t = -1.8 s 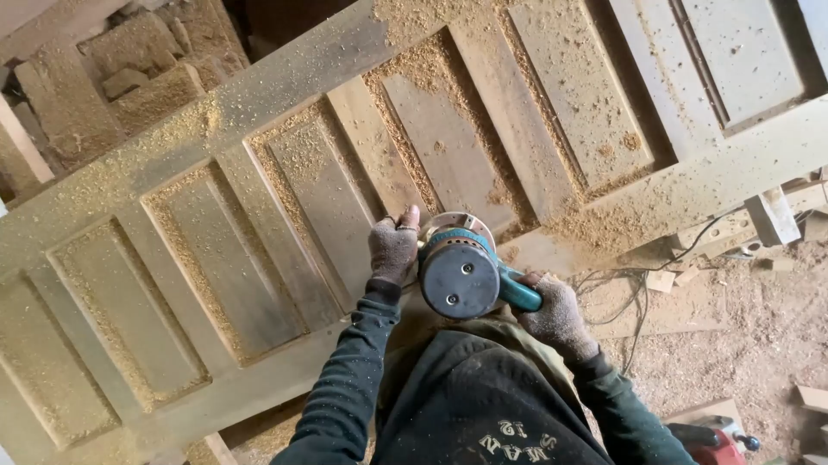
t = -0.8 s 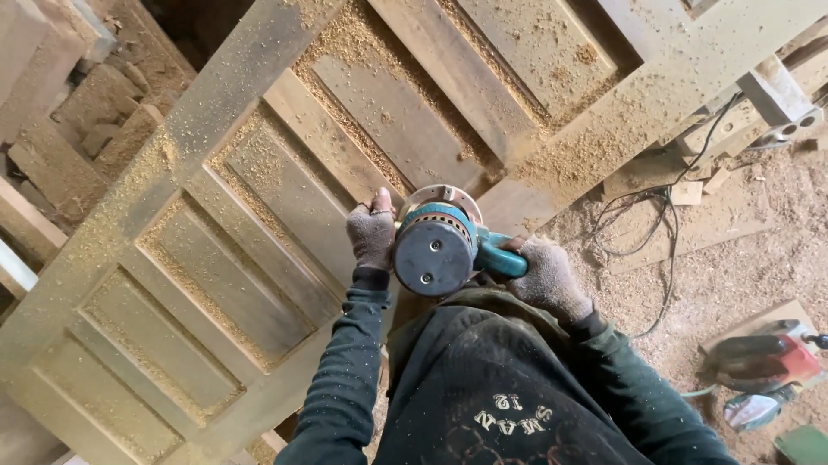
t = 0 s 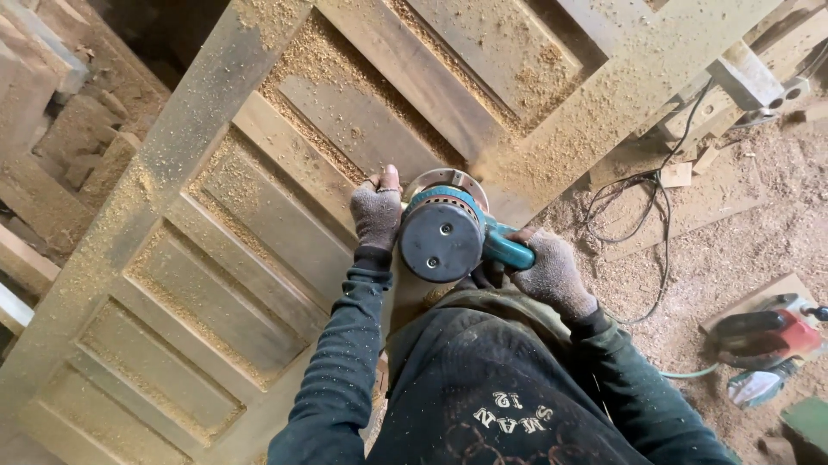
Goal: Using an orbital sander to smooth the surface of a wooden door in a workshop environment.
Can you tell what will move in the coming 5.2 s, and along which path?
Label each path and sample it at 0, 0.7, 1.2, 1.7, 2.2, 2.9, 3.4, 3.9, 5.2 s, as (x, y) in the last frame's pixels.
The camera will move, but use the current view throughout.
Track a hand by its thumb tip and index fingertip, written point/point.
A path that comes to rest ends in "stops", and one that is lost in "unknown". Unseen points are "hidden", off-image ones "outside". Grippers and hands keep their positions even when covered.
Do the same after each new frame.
teal and gray handheld power tool: (444, 235) (478, 210) (491, 200) (482, 189) (444, 150) (384, 84) (339, 37) (315, 9) outside
left hand: (391, 168)/(399, 187) (422, 138)/(428, 156) (431, 129)/(436, 147) (424, 120)/(430, 141) (380, 86)/(391, 108) (313, 29)/(332, 53) outside/(287, 11) outside outside
right hand: (507, 276)/(504, 241) (532, 247)/(537, 216) (543, 234)/(548, 201) (539, 227)/(538, 196) (502, 183)/(502, 149) (444, 115)/(443, 81) (412, 63)/(401, 43) (388, 39)/(376, 14) (358, 20)/(349, 6)

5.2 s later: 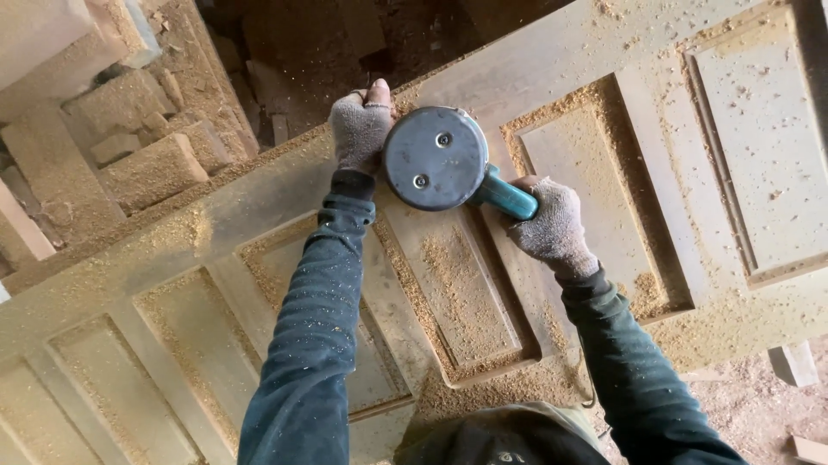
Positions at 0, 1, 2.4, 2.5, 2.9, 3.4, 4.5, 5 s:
teal and gray handheld power tool: (437, 159) (362, 195) (364, 236) (371, 247) (392, 296) (407, 326) (432, 373) (442, 392)
left hand: (381, 82)/(394, 112) (300, 134)/(316, 150) (297, 189)/(318, 203) (302, 200)/(323, 214) (323, 251)/(344, 263) (339, 282)/(360, 296) (360, 332)/(382, 343) (371, 350)/(391, 361)
right hand: (504, 215)/(499, 196) (437, 238)/(433, 210) (437, 268)/(432, 243) (443, 279)/(437, 252) (465, 327)/(460, 300) (478, 353)/(473, 329) (500, 398)/(495, 372) (508, 415)/(502, 389)

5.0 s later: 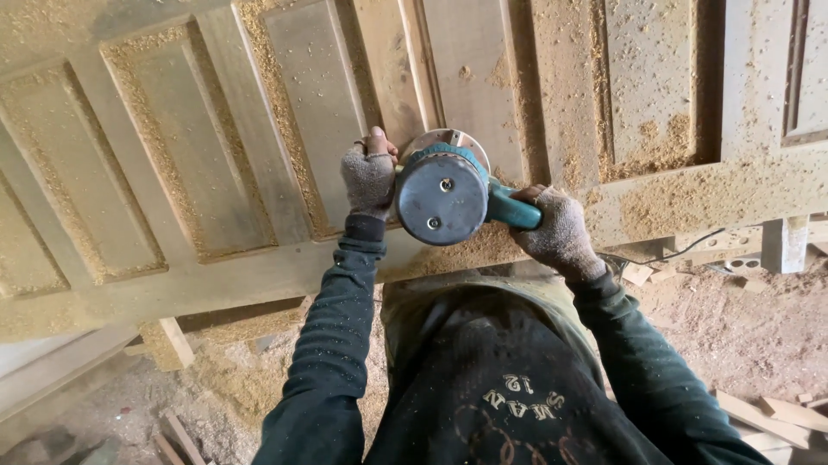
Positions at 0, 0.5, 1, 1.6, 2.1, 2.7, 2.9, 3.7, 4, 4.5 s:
teal and gray handheld power tool: (445, 192) (451, 232) (450, 235) (439, 194) (429, 153) (418, 104) (414, 87) (400, 21) (396, 3) outside
left hand: (378, 129)/(396, 152) (382, 167)/(400, 187) (380, 168)/(398, 187) (367, 131)/(388, 153) (358, 88)/(381, 111) (348, 33)/(371, 61) (343, 16)/(368, 46) outside outside outside
right hand: (509, 228)/(510, 198) (519, 262)/(513, 232) (519, 259)/(512, 230) (513, 213)/(511, 189) (505, 181)/(503, 154) (499, 138)/(499, 107) (497, 129)/(495, 93) (489, 68)/(484, 37) (481, 60)/(479, 33) (471, 14)/outside

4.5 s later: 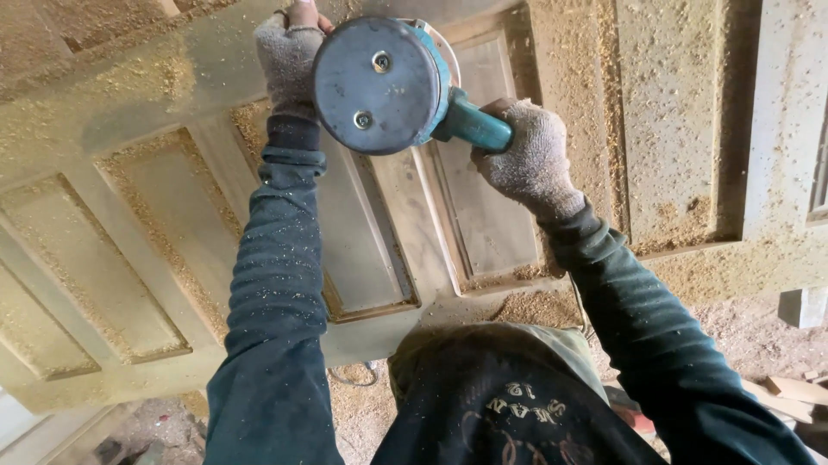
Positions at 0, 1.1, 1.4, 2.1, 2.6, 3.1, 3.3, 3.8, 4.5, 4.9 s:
teal and gray handheld power tool: (384, 87) (373, 42) (379, 43) (435, 23) (471, 9) outside outside outside outside (548, 6)
left hand: (306, 0)/(330, 35) outside outside outside outside outside outside outside outside outside
right hand: (481, 149)/(477, 126) (469, 116)/(465, 99) (474, 113)/(473, 97) (518, 111)/(518, 90) (531, 89)/(549, 83) (569, 90)/(576, 86) (583, 96)/(586, 81) (593, 97)/(608, 63) (614, 87)/(622, 51) (634, 84)/(634, 62)

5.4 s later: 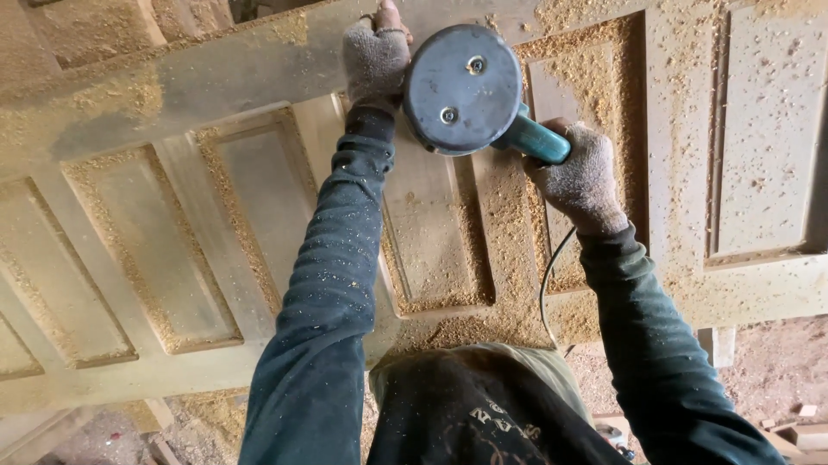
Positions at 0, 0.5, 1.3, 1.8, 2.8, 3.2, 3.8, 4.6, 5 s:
teal and gray handheld power tool: (464, 90) (469, 118) (477, 170) (481, 191) (492, 232) (496, 246) (502, 273) (507, 302) (497, 322)
left hand: (386, 1)/(408, 41) (392, 30)/(413, 62) (403, 86)/(423, 116) (409, 112)/(427, 136) (416, 163)/(435, 182) (417, 182)/(435, 197) (426, 213)/(442, 225) (435, 244)/(450, 255) (441, 260)/(455, 277)
right hand: (532, 157)/(531, 140) (533, 177)/(531, 163) (537, 221)/(539, 203) (540, 242)/(544, 217) (547, 274)/(547, 253) (550, 287)/(552, 266) (553, 312)/(556, 292) (556, 341)/(558, 316) (553, 359)/(557, 332)

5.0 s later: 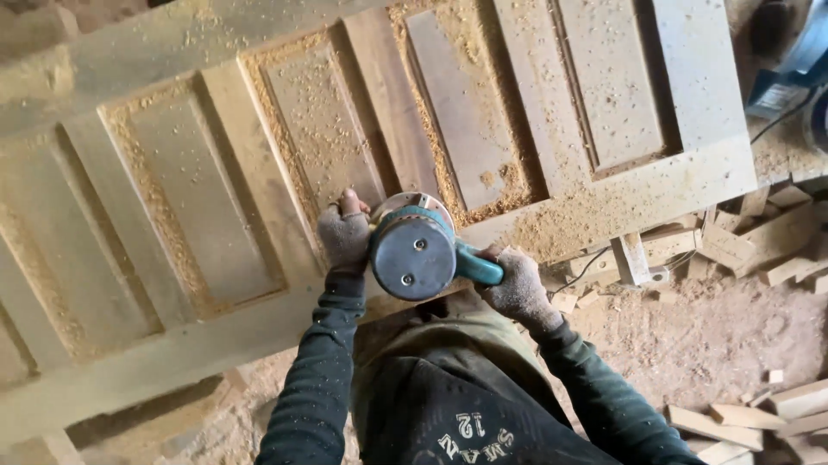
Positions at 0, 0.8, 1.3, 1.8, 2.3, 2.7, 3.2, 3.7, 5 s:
teal and gray handheld power tool: (415, 251) (418, 262) (378, 276) (342, 289) (321, 296) (317, 300) (315, 293) (269, 230) (480, 243)
left hand: (349, 190)/(368, 211) (374, 185)/(386, 209) (335, 195)/(348, 221) (297, 205)/(314, 230) (274, 216)/(292, 240) (268, 219)/(285, 243) (263, 208)/(281, 233) (217, 131)/(237, 168) (466, 153)/(457, 180)
right hand: (478, 283)/(475, 255) (451, 318)/(461, 290) (414, 330)/(428, 301) (387, 339)/(397, 309) (370, 344)/(380, 316) (365, 346)/(373, 318) (360, 339)/(364, 311) (339, 278)/(337, 249) (524, 299)/(534, 275)

